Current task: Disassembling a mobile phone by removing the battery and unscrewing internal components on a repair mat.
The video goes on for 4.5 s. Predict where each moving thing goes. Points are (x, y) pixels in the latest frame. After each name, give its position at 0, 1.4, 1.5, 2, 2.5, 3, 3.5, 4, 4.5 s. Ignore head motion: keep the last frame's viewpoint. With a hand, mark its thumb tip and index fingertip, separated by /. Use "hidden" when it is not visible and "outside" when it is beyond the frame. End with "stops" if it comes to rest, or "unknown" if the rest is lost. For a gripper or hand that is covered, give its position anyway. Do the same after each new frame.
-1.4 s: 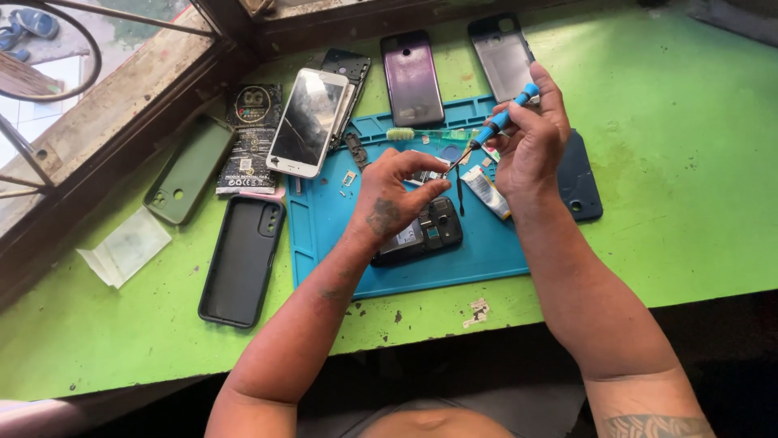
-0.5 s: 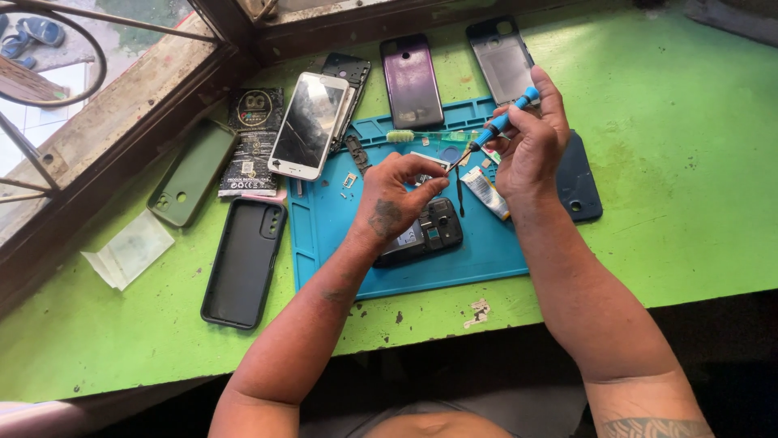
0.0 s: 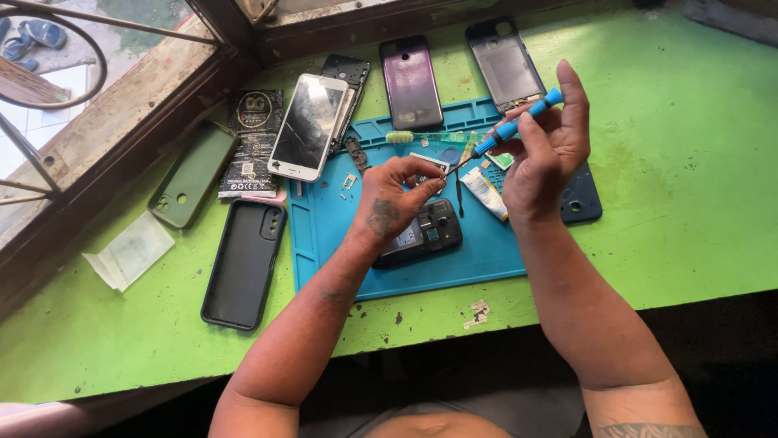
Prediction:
blue precision screwdriver: (506, 131) (501, 138) (501, 137) (516, 153) (513, 215) (509, 226) (507, 226) (502, 229) (489, 237)
left hand: (442, 183)/(441, 179) (441, 184)/(439, 179) (441, 185)/(440, 177) (432, 201)/(433, 190) (445, 245)/(448, 211) stops
right hand: (522, 121)/(561, 66) (510, 130)/(564, 77) (510, 131)/(563, 78) (525, 143)/(578, 91) (514, 209)/(561, 168) (509, 223)/(552, 185) (505, 224)/(544, 187) (501, 225)/(535, 190) (489, 234)/(498, 212)

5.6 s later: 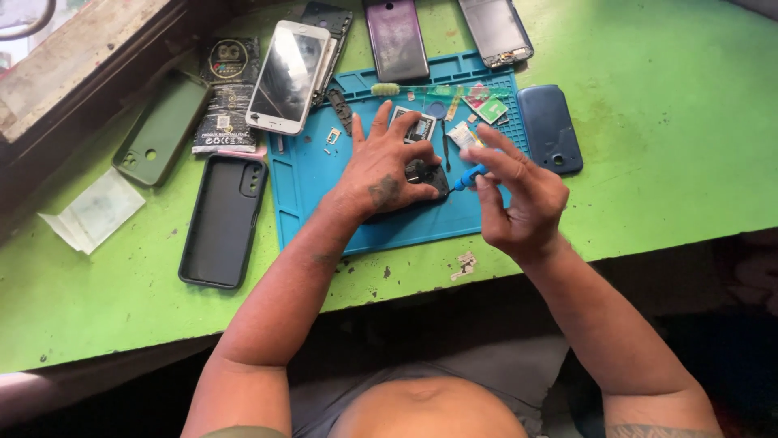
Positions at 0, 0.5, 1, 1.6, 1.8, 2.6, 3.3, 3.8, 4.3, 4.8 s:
right hand: (481, 169)/(471, 152) (465, 168)/(463, 154) (471, 167)/(473, 152) (467, 172)/(468, 156) (474, 164)/(465, 148) (464, 165)/(452, 149) (463, 173)/(454, 159) (466, 165)/(467, 151) (463, 173)/(459, 157) (461, 174)/(446, 163)

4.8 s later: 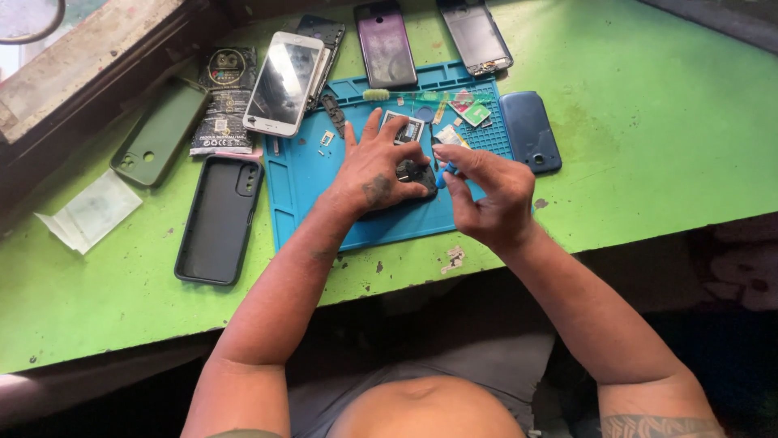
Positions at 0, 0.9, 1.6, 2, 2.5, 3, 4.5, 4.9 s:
blue precision screwdriver: (446, 174) (452, 173) (548, 110) (537, 113) (528, 111) (532, 113) (456, 81) (458, 79)
left hand: (425, 196)/(422, 167) (423, 195)/(422, 166) (425, 195)/(425, 166) (424, 193)/(428, 164) (428, 187)/(429, 159) (433, 170)/(430, 149) (409, 129)/(415, 137) (409, 129)/(414, 138)
right hand: (448, 166)/(434, 154) (448, 164)/(447, 142) (571, 98)/(609, 63) (556, 100)/(589, 64) (549, 97)/(579, 61) (550, 97)/(580, 58) (466, 54)/(486, 12) (467, 55)/(488, 11)

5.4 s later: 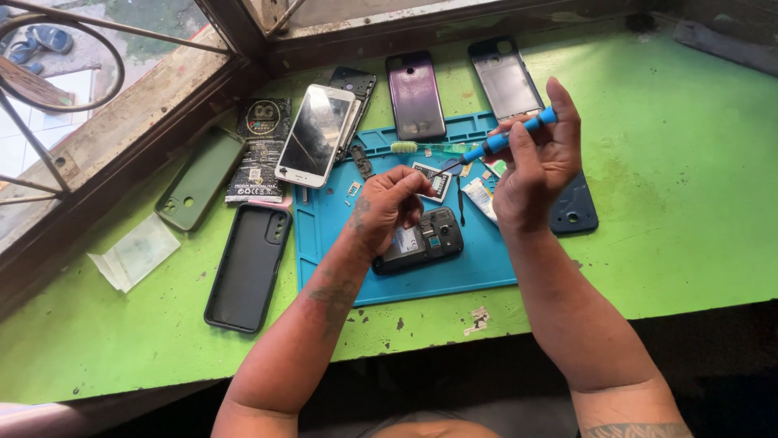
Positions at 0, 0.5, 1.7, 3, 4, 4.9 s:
blue precision screwdriver: (496, 144) (492, 146) (484, 148) (520, 207) (515, 228) (472, 191)
left hand: (423, 178)/(424, 188) (421, 175)/(424, 187) (414, 171)/(420, 181) (429, 212)/(433, 194) (432, 227)/(438, 207) (422, 287)/(408, 218)
right hand: (516, 126)/(551, 84) (509, 129)/(545, 90) (496, 138)/(536, 98) (530, 199)/(574, 162) (517, 221)/(558, 185) (482, 180)/(507, 141)

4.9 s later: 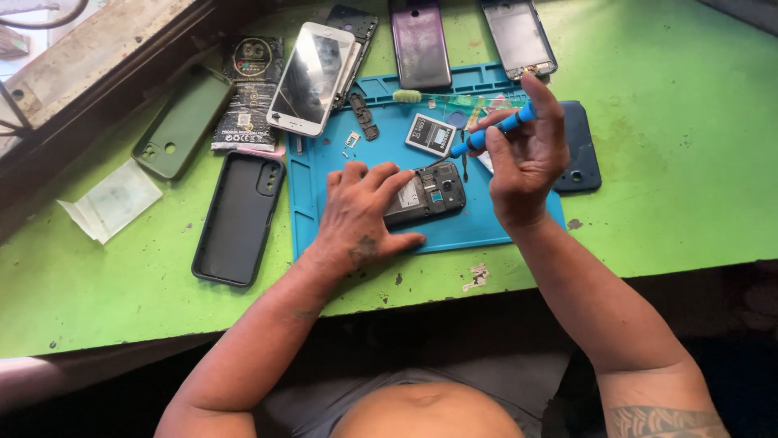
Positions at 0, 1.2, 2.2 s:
blue precision screwdriver: (484, 137) (462, 152) (455, 153)
left hand: (422, 243)/(409, 171) (422, 224)/(412, 172) (422, 222)/(412, 172)
right hand: (493, 127)/(527, 80) (465, 147)/(485, 111) (457, 148)/(470, 111)

